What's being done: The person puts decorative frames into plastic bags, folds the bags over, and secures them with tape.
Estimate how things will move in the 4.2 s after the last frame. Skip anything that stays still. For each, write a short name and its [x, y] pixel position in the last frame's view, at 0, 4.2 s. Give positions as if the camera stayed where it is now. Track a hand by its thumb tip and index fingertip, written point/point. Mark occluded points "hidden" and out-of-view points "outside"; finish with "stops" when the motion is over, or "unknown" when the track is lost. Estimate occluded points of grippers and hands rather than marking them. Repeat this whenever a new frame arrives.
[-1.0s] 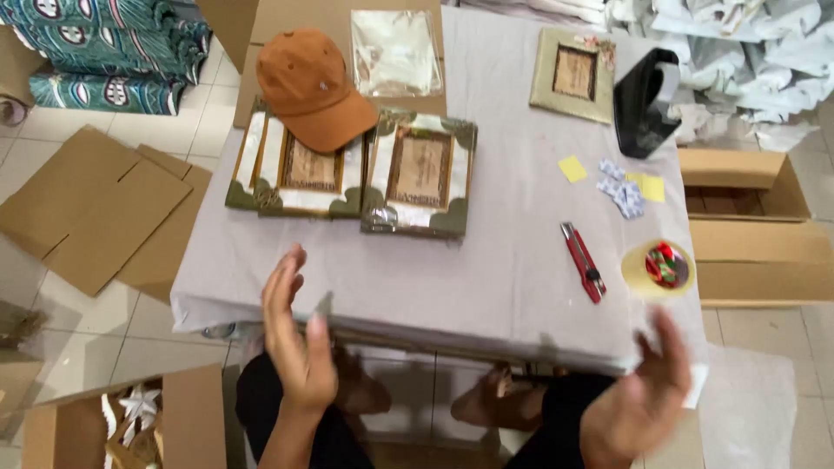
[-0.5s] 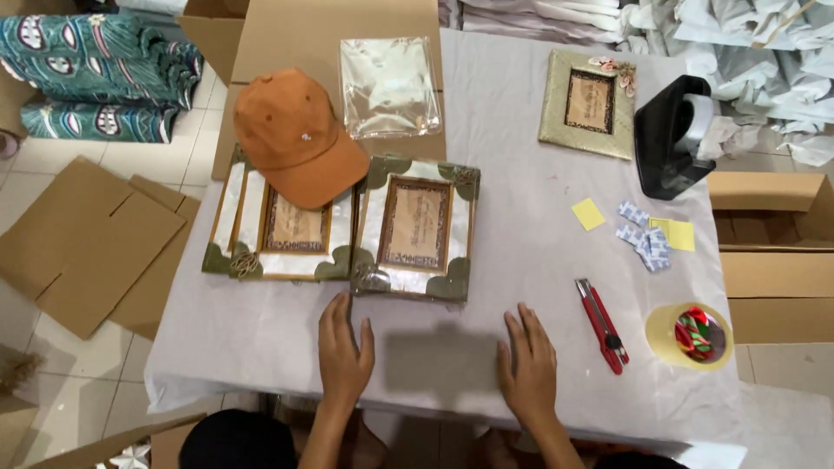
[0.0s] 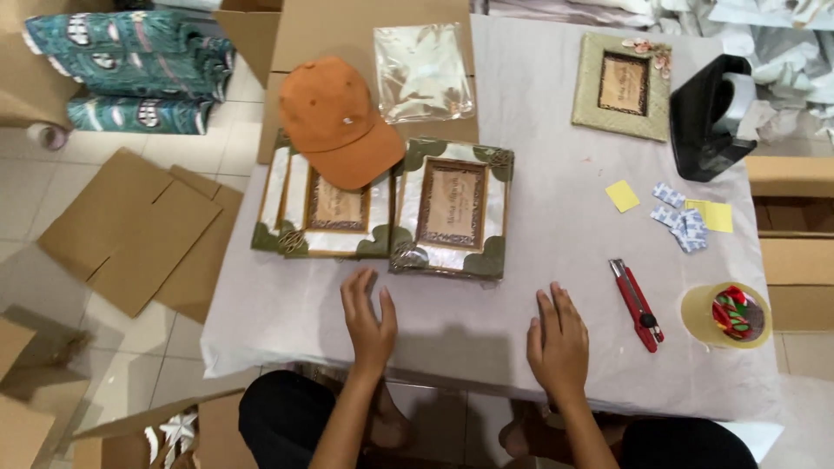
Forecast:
left hand: [381, 291]/[373, 270] [336, 352]/[336, 333]

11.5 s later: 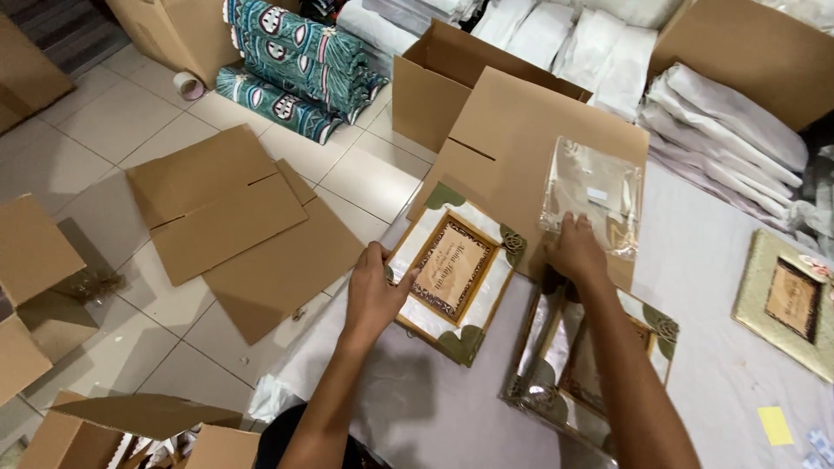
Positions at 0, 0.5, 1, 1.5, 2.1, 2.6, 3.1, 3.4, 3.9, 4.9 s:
clear plastic bag: [593, 195] [589, 213] [425, 188] [415, 200] [357, 185] [364, 187] [367, 185] [368, 186] [397, 195] [511, 246]
white photo frame with green corners: [452, 270] [445, 270] [437, 272] [437, 272] [436, 266] [434, 279] [439, 287] [446, 291] [448, 293] [505, 395]
left hand: [416, 273]/[390, 259] [410, 278]/[388, 250] [387, 245]/[379, 219] [400, 283]/[379, 228] [363, 241]/[368, 233] [360, 236]/[366, 227] [363, 238]/[368, 227] [366, 236]/[372, 227] [378, 237]/[387, 231] [458, 312]/[474, 299]
right hand: [541, 245]/[567, 218] [558, 231]/[559, 231] [436, 253]/[432, 252] [428, 256]/[421, 258] [410, 333]/[435, 295] [421, 336]/[434, 329] [450, 329]/[502, 295] [467, 331]/[520, 296] [459, 331]/[511, 300] [557, 448]/[582, 410]

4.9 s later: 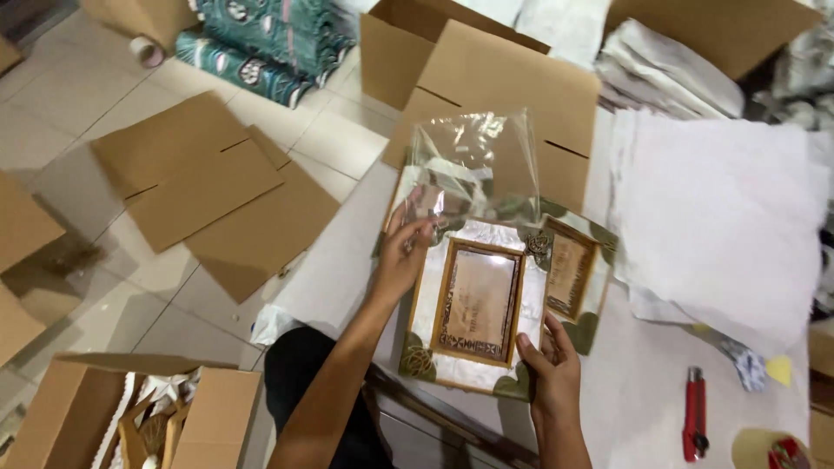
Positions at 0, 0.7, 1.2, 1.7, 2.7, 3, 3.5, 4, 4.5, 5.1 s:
clear plastic bag: [474, 167] [588, 281] [547, 246] [552, 252] [651, 122] [646, 124] [621, 115] [640, 120] [656, 125] [630, 119]
white photo frame with green corners: [477, 305] [552, 380] [585, 352] [581, 370] [618, 251] [617, 257] [612, 290] [622, 303] [624, 306] [622, 297]
left hand: [432, 229]/[446, 220] [546, 349]/[539, 310] [514, 305]/[506, 276] [519, 299]/[504, 272] [623, 191]/[615, 146] [617, 183]/[609, 146] [588, 172]/[591, 130] [607, 181]/[601, 137] [606, 173]/[611, 139] [594, 164]/[607, 149]
right hand: [520, 339]/[541, 311] [617, 344]/[623, 312] [677, 354]/[686, 349] [648, 421]/[654, 407] [660, 230]/[680, 214] [633, 245]/[685, 218] [654, 262]/[656, 269] [655, 268]/[650, 272] [662, 271]/[657, 276] [657, 265]/[654, 269]

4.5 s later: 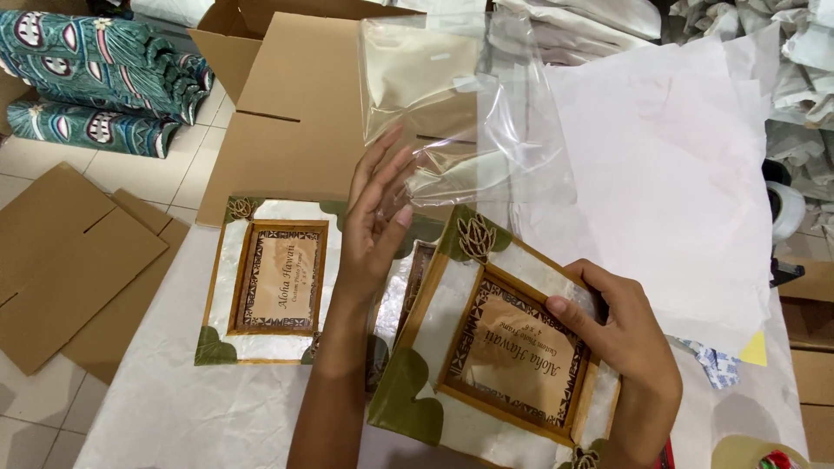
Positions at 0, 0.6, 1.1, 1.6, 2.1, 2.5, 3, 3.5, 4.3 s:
clear plastic bag: [459, 115] [426, 112] [437, 116] [423, 103] [432, 115] [425, 99] [423, 91] [431, 91] [448, 86]
white photo frame with green corners: [515, 354] [511, 342] [502, 352] [509, 336] [510, 349] [516, 324] [532, 294] [539, 282] [541, 274]
left hand: [409, 204]/[408, 148] [393, 192]/[414, 161] [394, 201]/[399, 153] [410, 204]/[416, 161] [435, 197]/[429, 172] [429, 198]/[427, 170] [430, 201]/[434, 162] [427, 208]/[442, 171] [422, 228]/[428, 173]
right hand: [549, 298]/[552, 298] [542, 292]/[548, 289] [523, 300]/[531, 295] [535, 290]/[538, 287] [532, 298]/[534, 296] [548, 276]/[549, 282] [577, 254]/[573, 269] [589, 250]/[590, 268] [598, 243]/[593, 261]

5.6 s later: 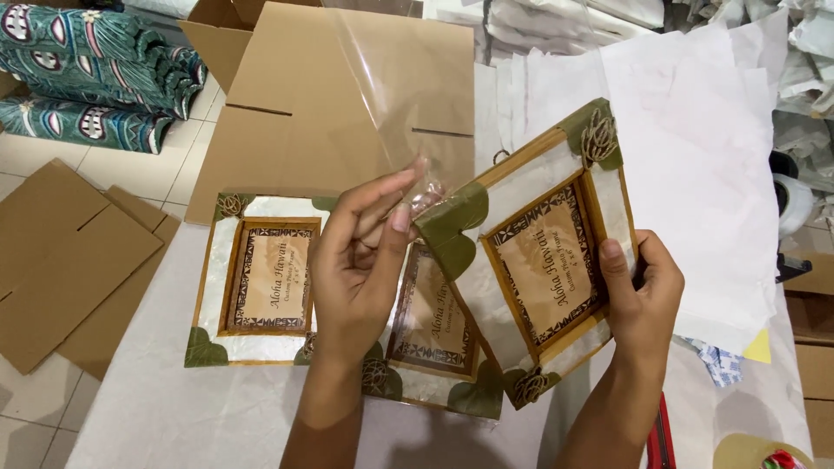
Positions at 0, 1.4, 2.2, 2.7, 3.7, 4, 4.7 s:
clear plastic bag: [463, 91] [428, 91] [428, 86] [410, 91] [633, 121] [625, 120] [622, 127]
white photo frame with green corners: [542, 264] [535, 269] [532, 264] [518, 251] [556, 280] [548, 280] [542, 290]
left hand: [408, 216]/[410, 177] [409, 216]/[409, 203] [396, 227]/[415, 200] [411, 235]/[404, 193] [457, 260]/[465, 245] [452, 255]/[445, 241] [443, 275]/[404, 247]
right hand: [608, 240]/[608, 258] [594, 242]/[588, 258] [592, 239]/[591, 257] [580, 242]/[586, 253] [713, 259]/[692, 232] [699, 269]/[696, 238] [691, 278]/[694, 239]

